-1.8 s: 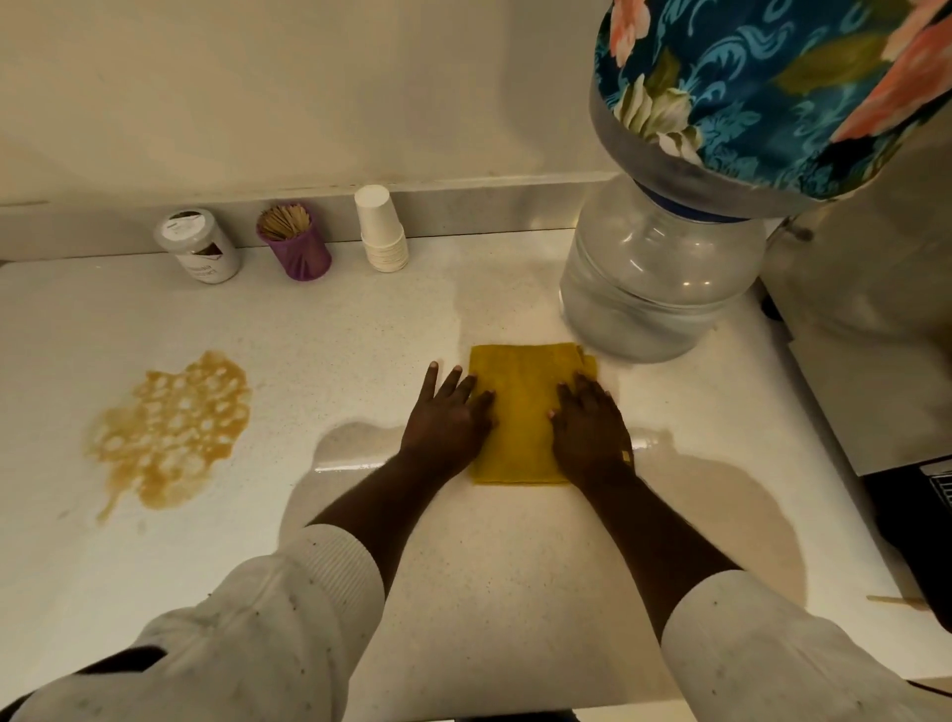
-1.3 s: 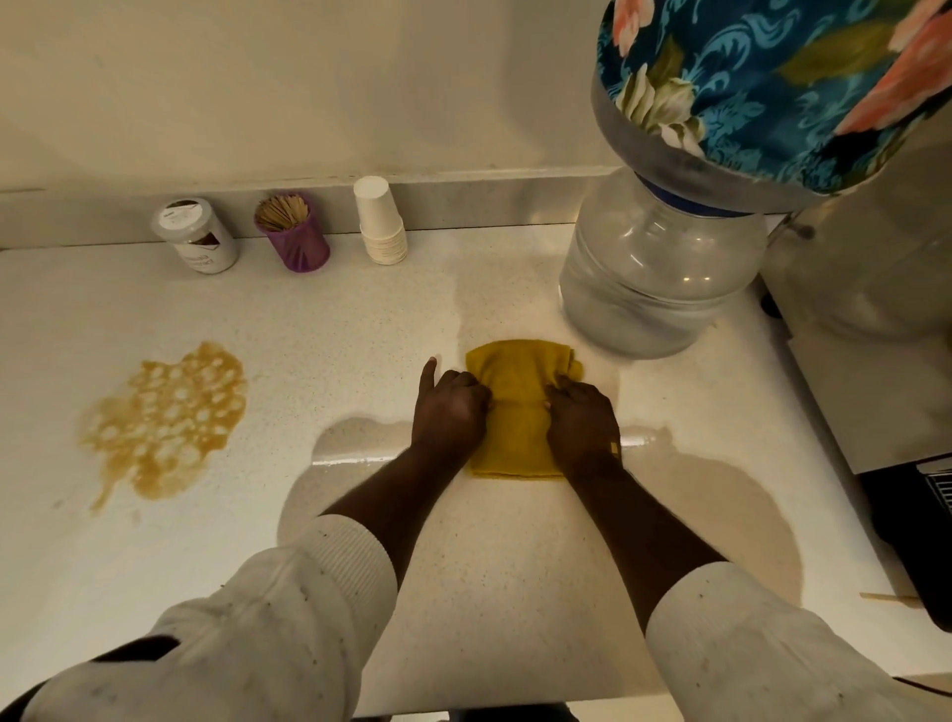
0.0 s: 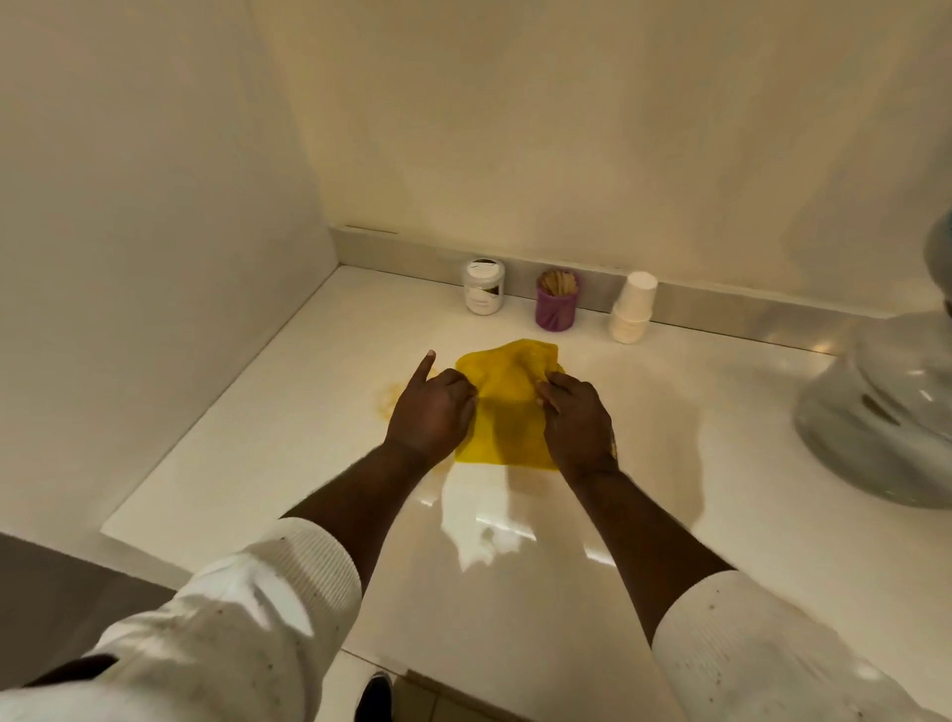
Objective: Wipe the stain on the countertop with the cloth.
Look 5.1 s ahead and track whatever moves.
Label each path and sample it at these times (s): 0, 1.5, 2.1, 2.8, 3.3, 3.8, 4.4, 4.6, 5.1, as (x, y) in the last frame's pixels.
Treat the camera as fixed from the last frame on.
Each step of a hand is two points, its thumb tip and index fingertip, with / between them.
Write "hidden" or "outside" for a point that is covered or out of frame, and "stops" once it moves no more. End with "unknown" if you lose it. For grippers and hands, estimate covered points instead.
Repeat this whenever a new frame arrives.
yellow folded cloth: (509, 405) (406, 440) (412, 440) (409, 407) (399, 400) (390, 445) (459, 437) (469, 417) (462, 377)
left hand: (470, 395)/(472, 391) (389, 450)/(395, 407) (363, 417)/(362, 377) (362, 406)/(361, 371) (357, 404)/(358, 370) (328, 431)/(327, 394) (368, 405)/(362, 366) (378, 399)/(374, 363) (380, 399)/(376, 363)
right hand: (545, 401)/(546, 384) (397, 445)/(429, 417) (383, 431)/(414, 399) (375, 404)/(404, 374) (364, 400)/(393, 371) (350, 441)/(383, 406) (423, 427)/(460, 398) (434, 408)/(470, 381) (426, 371)/(457, 346)

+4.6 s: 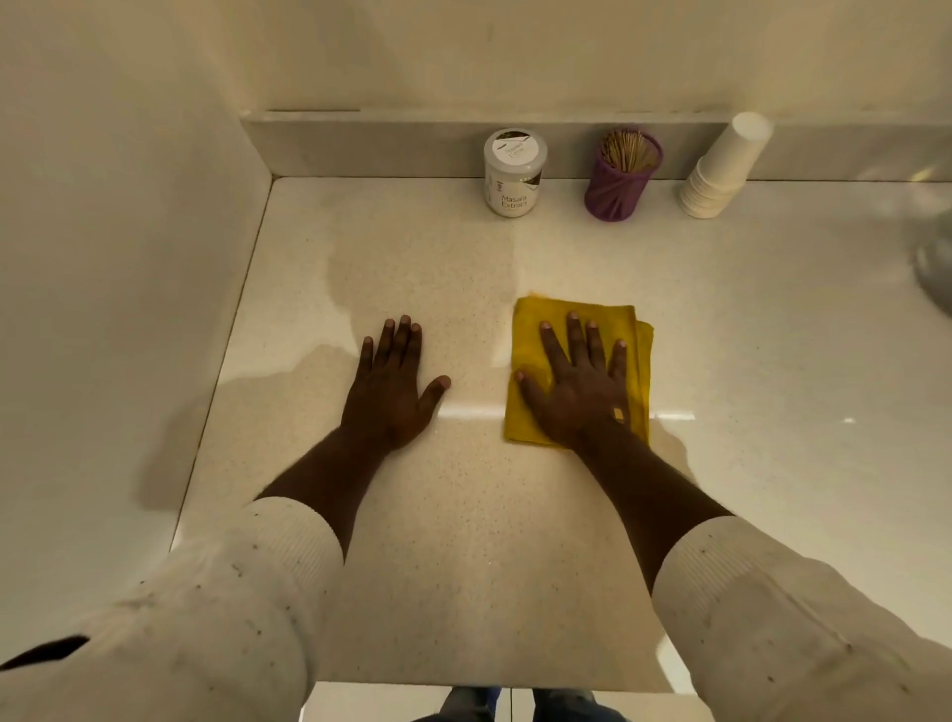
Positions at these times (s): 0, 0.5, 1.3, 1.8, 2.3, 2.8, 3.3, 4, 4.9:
yellow folded cloth: (577, 372) (541, 317) (504, 440) (566, 402) (518, 335) (404, 394) (459, 487) (479, 548) (656, 432)
left hand: (442, 377)/(412, 325) (443, 375)/(413, 324) (437, 424)/(400, 366) (382, 420)/(339, 367) (377, 396)/(333, 343) (363, 393)/(322, 340) (425, 480)/(389, 410) (433, 502)/(394, 432) (510, 476)/(470, 408)
right hand: (525, 370)/(555, 320) (488, 320)/(513, 272) (452, 453)/(468, 389) (510, 400)/(541, 347) (460, 332)/(496, 288) (358, 400)/(370, 347) (406, 498)/(422, 434) (411, 559)/(436, 484) (605, 424)/(634, 373)

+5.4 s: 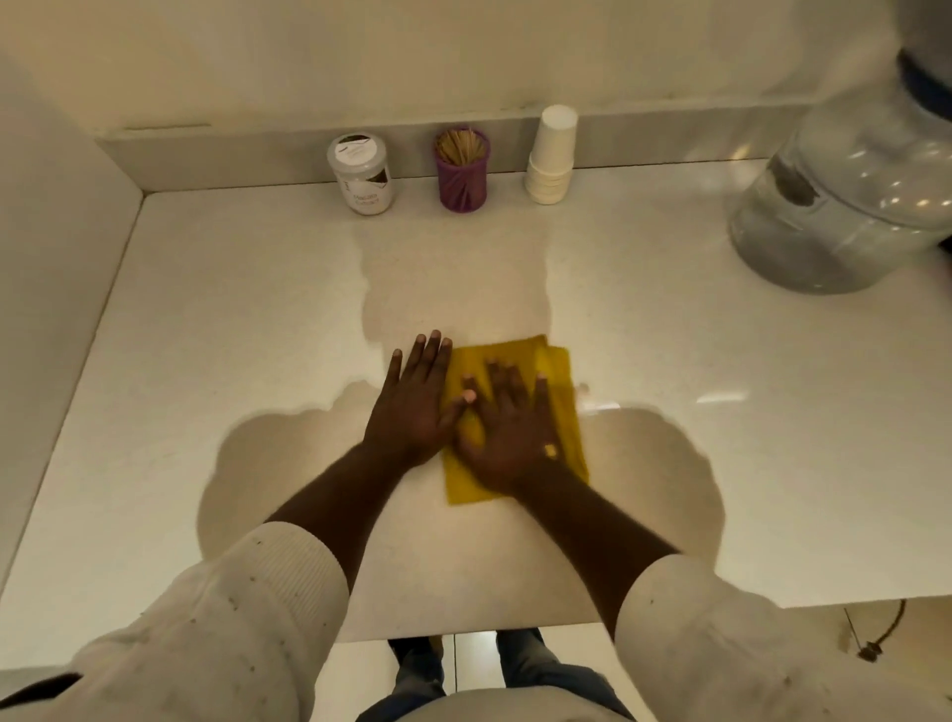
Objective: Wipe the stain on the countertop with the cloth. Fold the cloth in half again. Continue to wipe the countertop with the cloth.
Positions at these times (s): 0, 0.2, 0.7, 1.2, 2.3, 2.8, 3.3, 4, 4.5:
yellow folded cloth: (513, 420) (504, 442) (531, 417) (530, 419) (528, 434) (570, 404) (682, 341) (686, 323) (683, 315)
left hand: (467, 393)/(444, 342) (464, 388)/(437, 340) (471, 396)/(450, 355) (476, 392)/(469, 364) (469, 383)/(472, 373) (516, 353)/(527, 339) (631, 297)/(636, 290) (642, 281)/(637, 274) (675, 327)/(646, 287)
right hand: (454, 426)/(475, 371) (442, 452)/(463, 391) (517, 397)/(526, 355) (536, 381)/(529, 351) (561, 395)/(551, 370) (630, 388)/(621, 355) (744, 327)/(732, 298) (716, 291)/(699, 260) (673, 317)/(686, 274)

